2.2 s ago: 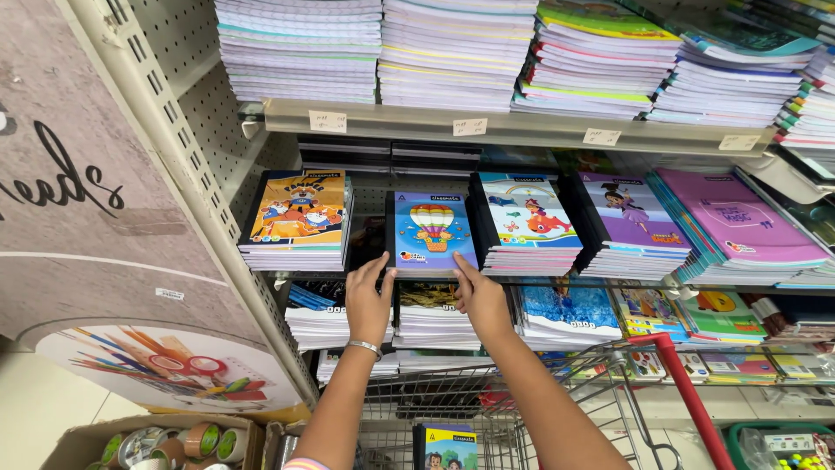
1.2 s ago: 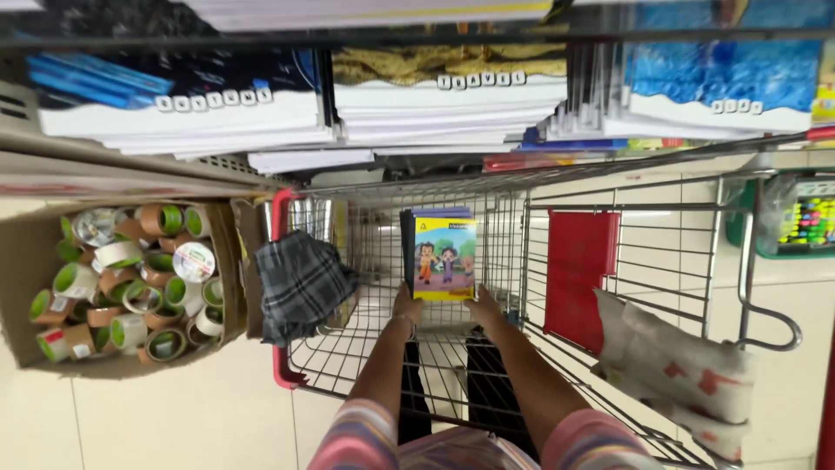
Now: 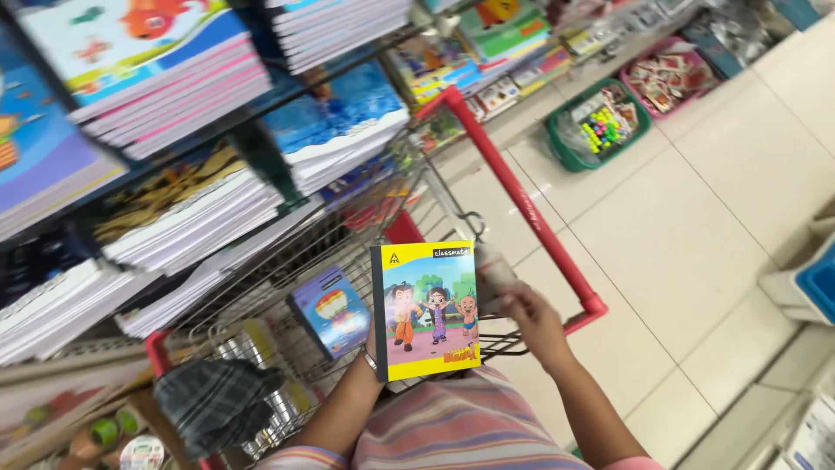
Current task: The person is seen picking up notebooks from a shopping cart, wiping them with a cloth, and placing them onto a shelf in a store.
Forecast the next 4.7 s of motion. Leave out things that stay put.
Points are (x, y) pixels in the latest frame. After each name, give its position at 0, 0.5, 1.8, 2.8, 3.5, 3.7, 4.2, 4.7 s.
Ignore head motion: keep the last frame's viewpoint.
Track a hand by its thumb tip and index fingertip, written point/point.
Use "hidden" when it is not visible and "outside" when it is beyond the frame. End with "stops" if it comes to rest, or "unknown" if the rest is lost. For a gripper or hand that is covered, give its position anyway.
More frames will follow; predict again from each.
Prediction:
yellow cartoon notebook: (425, 309) (430, 325) (269, 368) (282, 405) (308, 421) (296, 400) (305, 390) (313, 376)
beige cloth with red print: (496, 281) (503, 271) (333, 390) (244, 382) (248, 436) (269, 402) (280, 399) (282, 423)
left hand: (400, 297)/(416, 300) (373, 297)/(415, 288) (228, 393)/(277, 351) (234, 409)/(294, 354) (315, 375)/(321, 350) (311, 386)/(315, 359) (317, 388)/(312, 354) (316, 378)/(313, 339)
right hand: (499, 309)/(492, 301) (519, 281)/(510, 265) (322, 302)/(316, 306) (259, 348)/(238, 309) (218, 398)/(244, 379) (240, 312)/(259, 316) (261, 303)/(285, 322) (249, 335)/(279, 338)

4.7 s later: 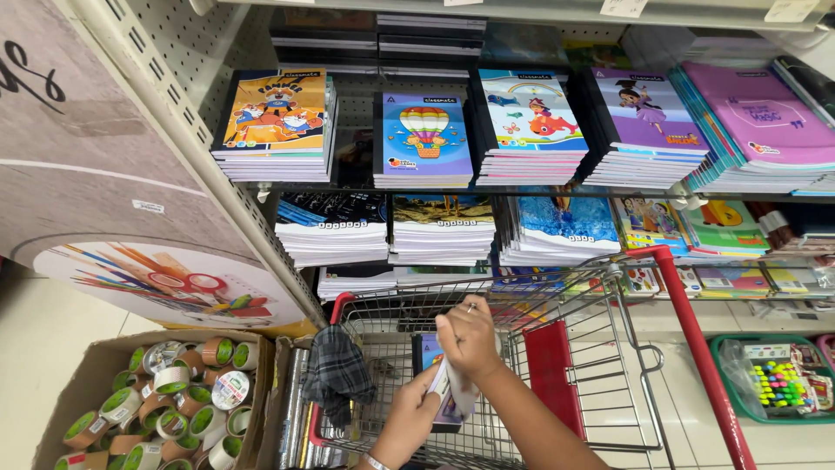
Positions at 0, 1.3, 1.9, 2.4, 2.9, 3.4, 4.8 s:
yellow cartoon notebook: (444, 386) (551, 427) (553, 413) (457, 320) (429, 170) (432, 153) hidden
hot-air balloon notebook: (431, 358) (431, 358) (431, 358) (431, 358) (431, 358) (431, 358) (445, 404)
beige cloth with red print: (463, 379) (619, 419) (594, 428) (627, 425) stops
left hand: (434, 396)/(444, 364) (509, 424)/(513, 420) (511, 420)/(519, 410) (468, 376)/(473, 322) (402, 217)/(412, 182) (437, 199)/(428, 168) (434, 427)/(423, 428)
right hand: (437, 319)/(447, 337) (698, 394)/(720, 391) (636, 409)/(638, 393) (476, 379)/(480, 336) (457, 216)/(462, 190) (468, 204)/(475, 180) (466, 420)/(484, 422)

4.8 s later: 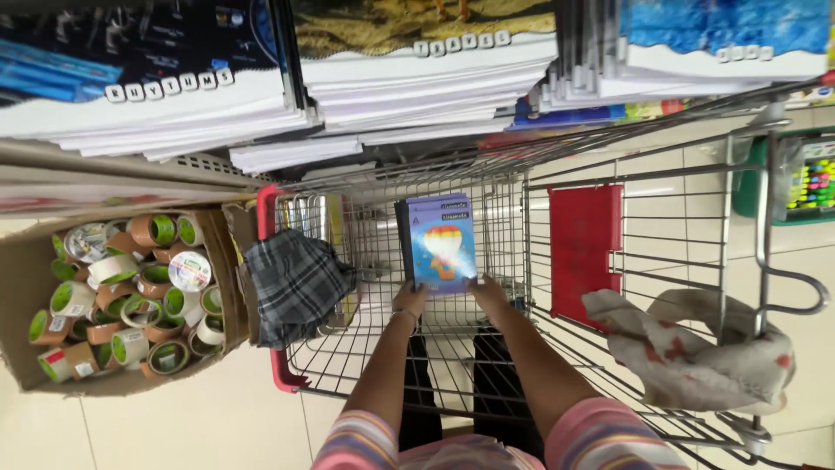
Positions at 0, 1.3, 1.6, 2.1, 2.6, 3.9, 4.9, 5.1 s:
hot-air balloon notebook: (440, 251) (606, 433) (561, 465) (441, 424) (411, 455) (375, 409) (404, 440) (414, 444)
beige cloth with red print: (698, 350) (610, 336) (636, 387) (443, 319) (377, 334) (591, 349) (467, 412) (486, 391)
left hand: (427, 283)/(415, 280) (593, 374)/(562, 386) (530, 361)/(529, 351) (345, 335)/(442, 301) (331, 346)/(422, 310) (340, 359)/(366, 343) (313, 354)/(401, 342) (334, 355)/(417, 350)
right hand: (464, 280)/(484, 275) (636, 318)/(615, 315) (633, 450)/(626, 428) (469, 362)/(467, 319) (390, 343)/(382, 289) (636, 330)/(624, 293) (411, 450)/(386, 426) (391, 390)/(398, 377)

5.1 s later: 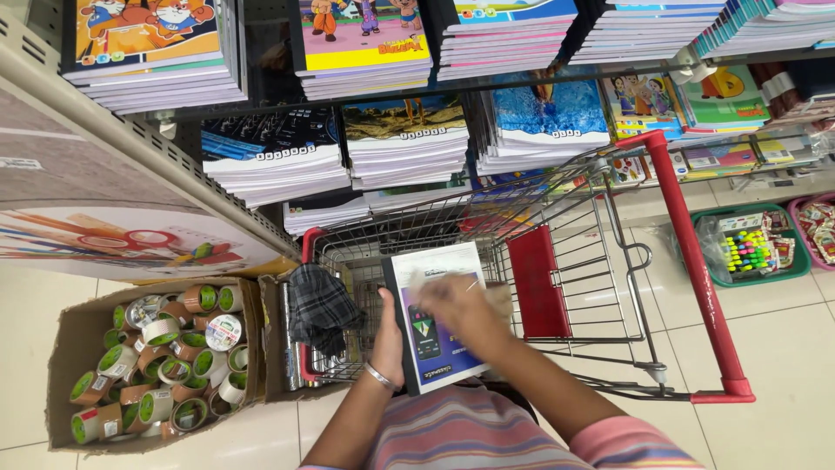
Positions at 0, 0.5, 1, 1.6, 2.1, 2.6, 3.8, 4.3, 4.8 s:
hot-air balloon notebook: (437, 320) (441, 324) (435, 292) (437, 325) (444, 319) (438, 302) (543, 321) (411, 154) (391, 56)
beige cloth with red print: (480, 298) (465, 279) (488, 271) (480, 286) (460, 251) (507, 301) (599, 321) (593, 313) (593, 313)
left hand: (381, 289)/(433, 298) (380, 298)/(430, 300) (366, 292)/(398, 285) (385, 327)/(418, 292) (387, 342)/(418, 294) (381, 339)/(399, 296) (484, 351)/(497, 310) (356, 212)/(325, 158) (378, 120)/(321, 67)
right hand: (420, 303)/(423, 299) (420, 281)/(409, 265) (483, 279)/(484, 272) (461, 333)/(458, 311) (460, 261)/(451, 241) (523, 268)/(519, 255) (610, 307)/(618, 287) (462, 224)/(450, 213) (431, 121)/(451, 73)

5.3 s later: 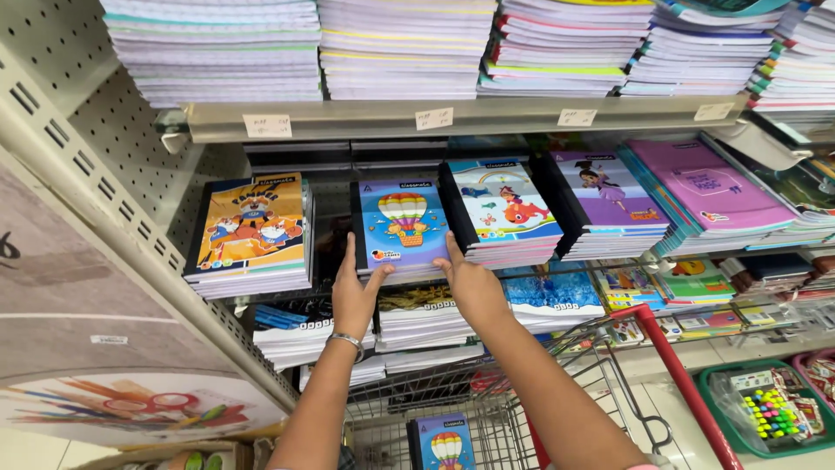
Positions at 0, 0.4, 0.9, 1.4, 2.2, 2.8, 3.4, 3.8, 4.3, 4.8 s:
hot-air balloon notebook: (402, 225) (385, 247) stops
hot-air balloon notebook: (442, 445) (442, 445) (433, 452) outside outside outside outside outside outside outside
beige cloth with red print: (612, 469) (612, 469) (612, 469) (612, 469) (612, 469) outside outside outside outside (516, 451)
left hand: (396, 267)/(348, 233) (411, 374)/(375, 346) outside outside (478, 450)/(506, 448) outside outside/(508, 462) outside/(460, 447) outside/(456, 450) (381, 454)/(421, 428)
right hand: (435, 264)/(452, 232) (431, 383)/(431, 348) outside outside outside outside/(603, 469) outside outside/(483, 467) (502, 403)/(489, 396) outside

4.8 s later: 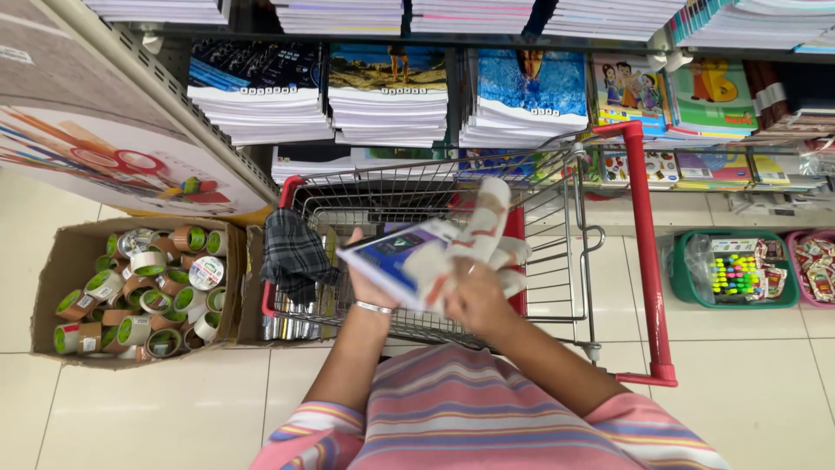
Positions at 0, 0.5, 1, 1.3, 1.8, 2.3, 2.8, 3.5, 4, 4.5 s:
hot-air balloon notebook: (402, 261) (411, 295) (439, 303) (446, 295) (452, 289) (431, 304) (437, 287) (523, 321) (465, 308) (339, 27)
beige cloth with red print: (472, 245) (461, 254) (460, 238) (458, 233) (459, 210) (463, 250) (479, 246) (560, 299) (605, 318) hidden
left hand: (346, 234)/(391, 224) (367, 252)/(398, 248) (407, 274)/(440, 254) (449, 271)/(446, 276) (435, 290)/(451, 272) (431, 300)/(436, 292) (407, 298)/(418, 281) (492, 318)/(512, 310) (460, 311)/(471, 301) (305, 83)/(320, 50)
right hand: (449, 287)/(452, 286) (432, 231)/(430, 194) (436, 203)/(428, 179) (442, 195)/(444, 213) (449, 206)/(450, 220) (432, 230)/(437, 249) (499, 227)/(478, 235) (570, 302)/(573, 293) (492, 331)/(490, 290) (419, 112)/(395, 77)

